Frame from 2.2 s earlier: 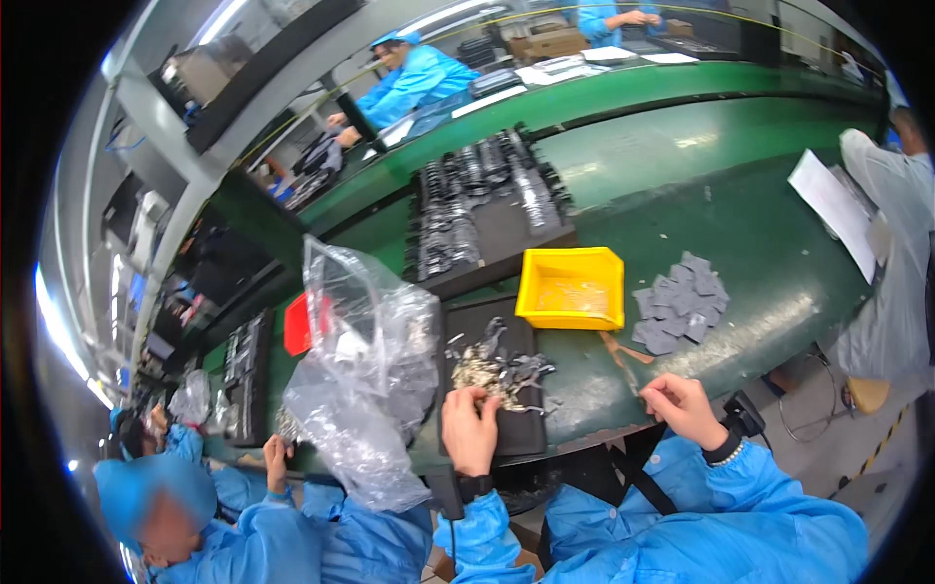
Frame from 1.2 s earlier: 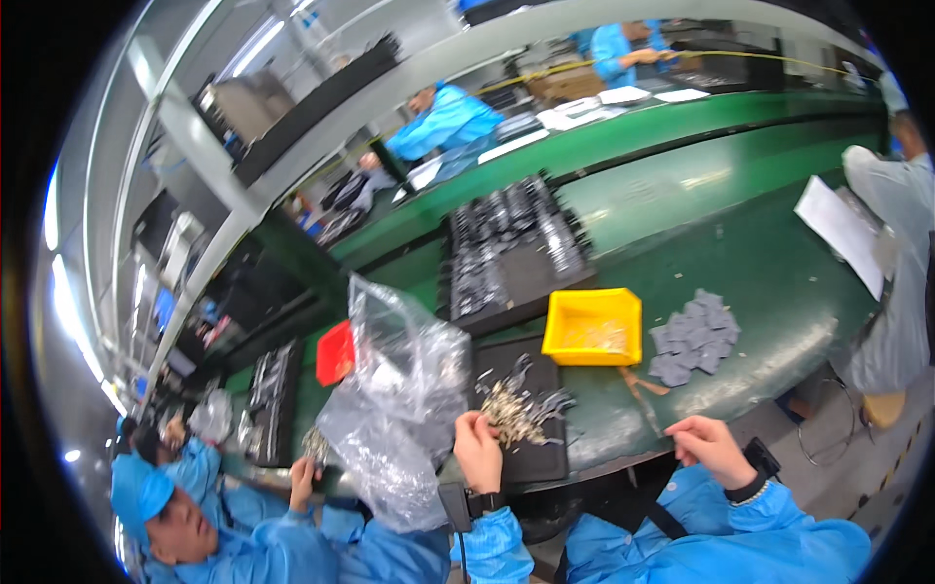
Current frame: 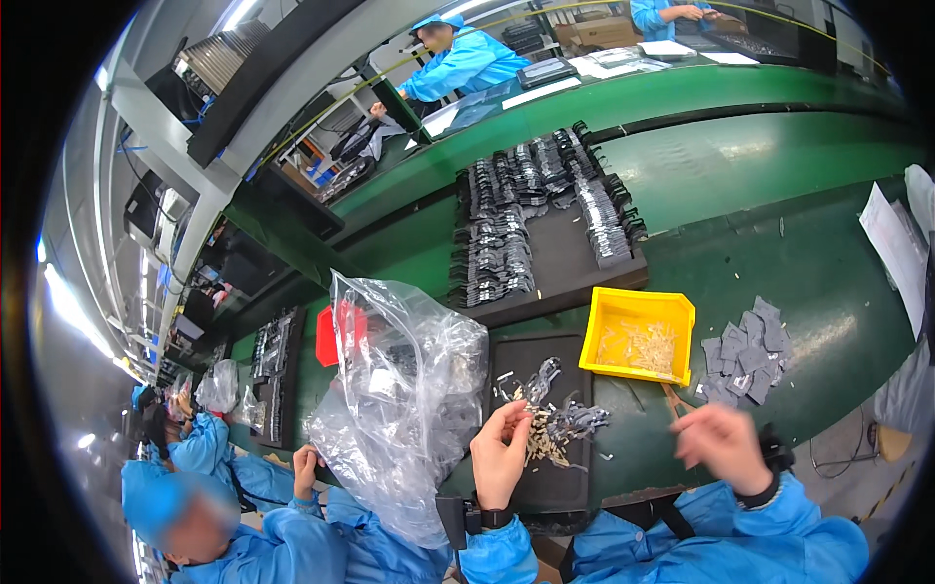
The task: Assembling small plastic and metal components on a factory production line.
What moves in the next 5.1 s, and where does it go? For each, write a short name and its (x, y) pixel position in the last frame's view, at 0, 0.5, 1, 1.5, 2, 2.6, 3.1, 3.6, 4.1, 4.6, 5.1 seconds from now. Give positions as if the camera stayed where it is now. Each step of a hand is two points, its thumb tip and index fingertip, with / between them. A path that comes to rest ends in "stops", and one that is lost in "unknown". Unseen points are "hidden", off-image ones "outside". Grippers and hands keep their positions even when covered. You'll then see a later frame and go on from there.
thin black plastic bracket: hidden (551, 419) (541, 421) (564, 416) (627, 400) (650, 388) (633, 372) (639, 360) (637, 365) (630, 357) (633, 366)
left hand: (526, 419)/(522, 401) (528, 432)/(523, 420) (524, 429)/(506, 408) (503, 421)/(502, 408) (608, 398)/(612, 390) (639, 394)/(642, 386) (627, 381)/(628, 374) (639, 375)/(637, 364) (621, 371)/(620, 357) (620, 369)/(621, 363) (630, 377)/(625, 365)
right hand: (702, 424)/(693, 417) (563, 437)/(569, 430) (553, 436)/(560, 430) (565, 430)/(568, 429) (643, 407)/(642, 400) (675, 383)/(674, 376) (647, 379)/(649, 365) (656, 366)/(658, 360) (675, 339)/(674, 331) (646, 368)/(646, 357) (645, 369)/(646, 357)

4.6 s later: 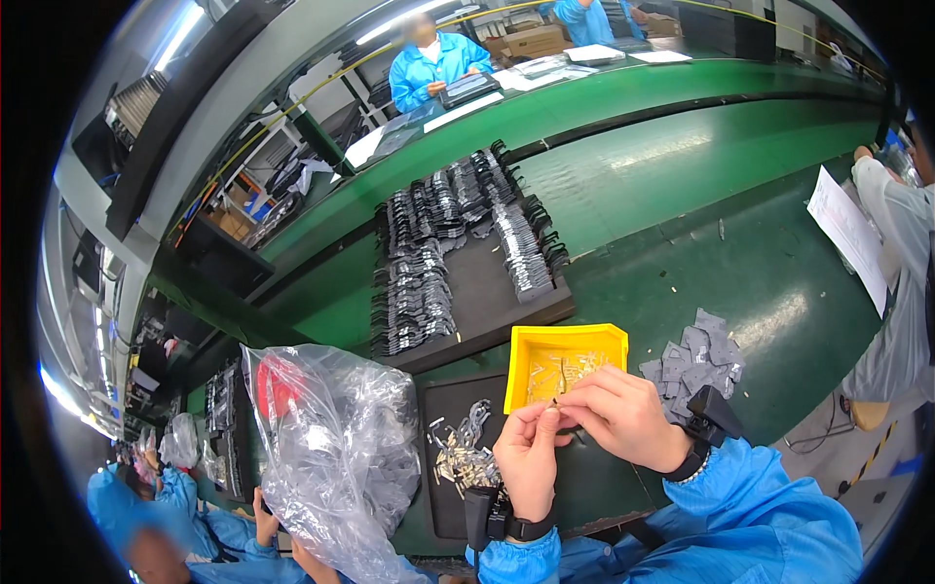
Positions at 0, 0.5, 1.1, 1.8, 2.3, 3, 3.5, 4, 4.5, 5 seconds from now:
left hand: (548, 411)/(550, 403) (560, 418)/(554, 405) (553, 416)/(549, 407) (558, 421)/(553, 415) (553, 423)/(547, 409) (557, 424)/(552, 400) (536, 421)/(533, 401) (546, 420)/(522, 394) (554, 432)/(549, 405) (546, 427)/(539, 411)
right hand: (573, 410)/(571, 400) (573, 410)/(572, 399) (582, 395)/(583, 389) (573, 415)/(571, 407) (584, 390)/(590, 388) (572, 411)/(570, 401) (595, 375)/(601, 373) (567, 421)/(564, 410) (576, 426)/(576, 416) (590, 380)/(593, 372)

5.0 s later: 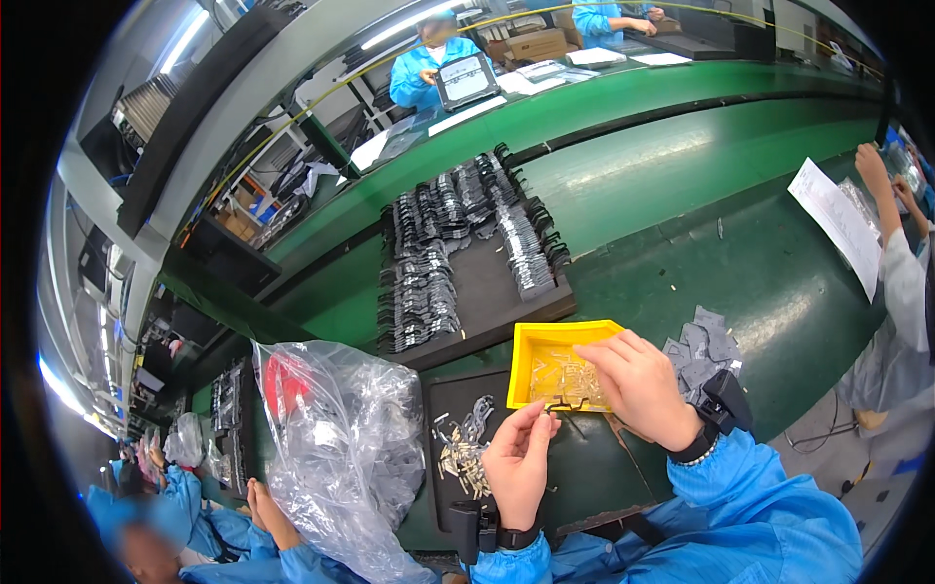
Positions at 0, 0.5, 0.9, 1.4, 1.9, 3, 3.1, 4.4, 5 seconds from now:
thin black plastic bracket: (564, 407) (561, 409) (571, 409) (566, 412) (600, 459) (742, 442) (742, 444) (654, 444) (642, 446)
small gray fabric patch: hidden hidden hidden hidden hidden (660, 414) (660, 413) (608, 468) (602, 476)
left hand: (548, 421)/(541, 405) (559, 421)/(539, 398) (545, 416)/(533, 404) (549, 424)/(540, 409) (584, 450)/(574, 438) (668, 430)/(658, 400) (669, 427)/(654, 395) (621, 465)/(611, 451) (624, 464)/(619, 462)
right hand: (591, 375)/(594, 367) (568, 415)/(577, 407) (599, 360)/(599, 354) (589, 403)/(586, 388) (612, 452)/(604, 468) (743, 446)/(744, 452) (739, 450)/(740, 456) (653, 459)/(647, 456) (647, 461)/(642, 450)

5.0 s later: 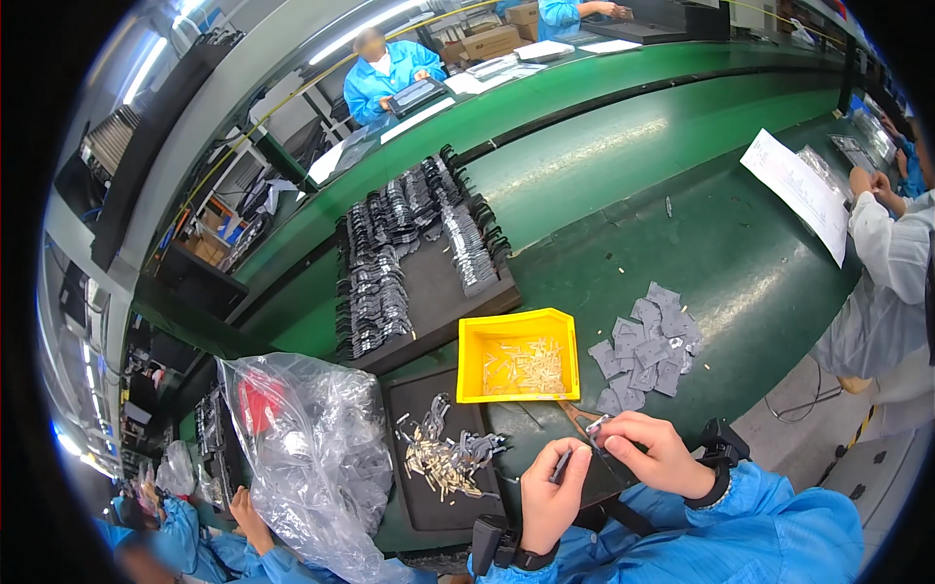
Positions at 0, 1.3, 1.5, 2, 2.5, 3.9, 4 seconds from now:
thin black plastic bracket: (599, 432) (578, 458) stops
left hand: (582, 451)/(578, 450) (557, 459)/(566, 453) stops
right hand: (605, 447)/(599, 436) (581, 471)/(577, 474) stops

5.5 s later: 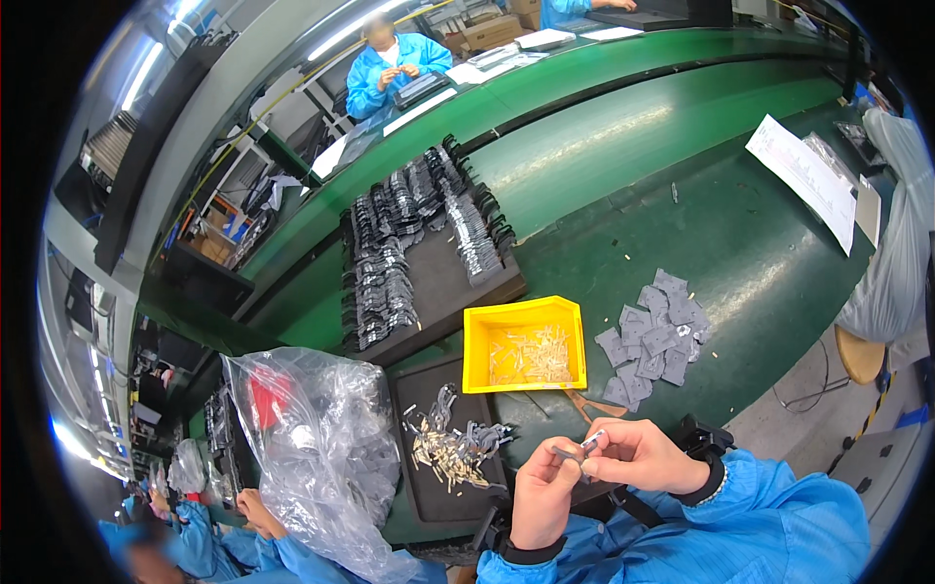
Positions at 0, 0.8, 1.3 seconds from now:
thin black plastic bracket: (590, 450) (574, 422) (575, 431)
left hand: (576, 459)/(577, 450) (585, 450)/(561, 410) (569, 449)/(561, 421)
right hand: (589, 467)/(593, 467) (580, 442)/(569, 436) (580, 459)/(579, 442)

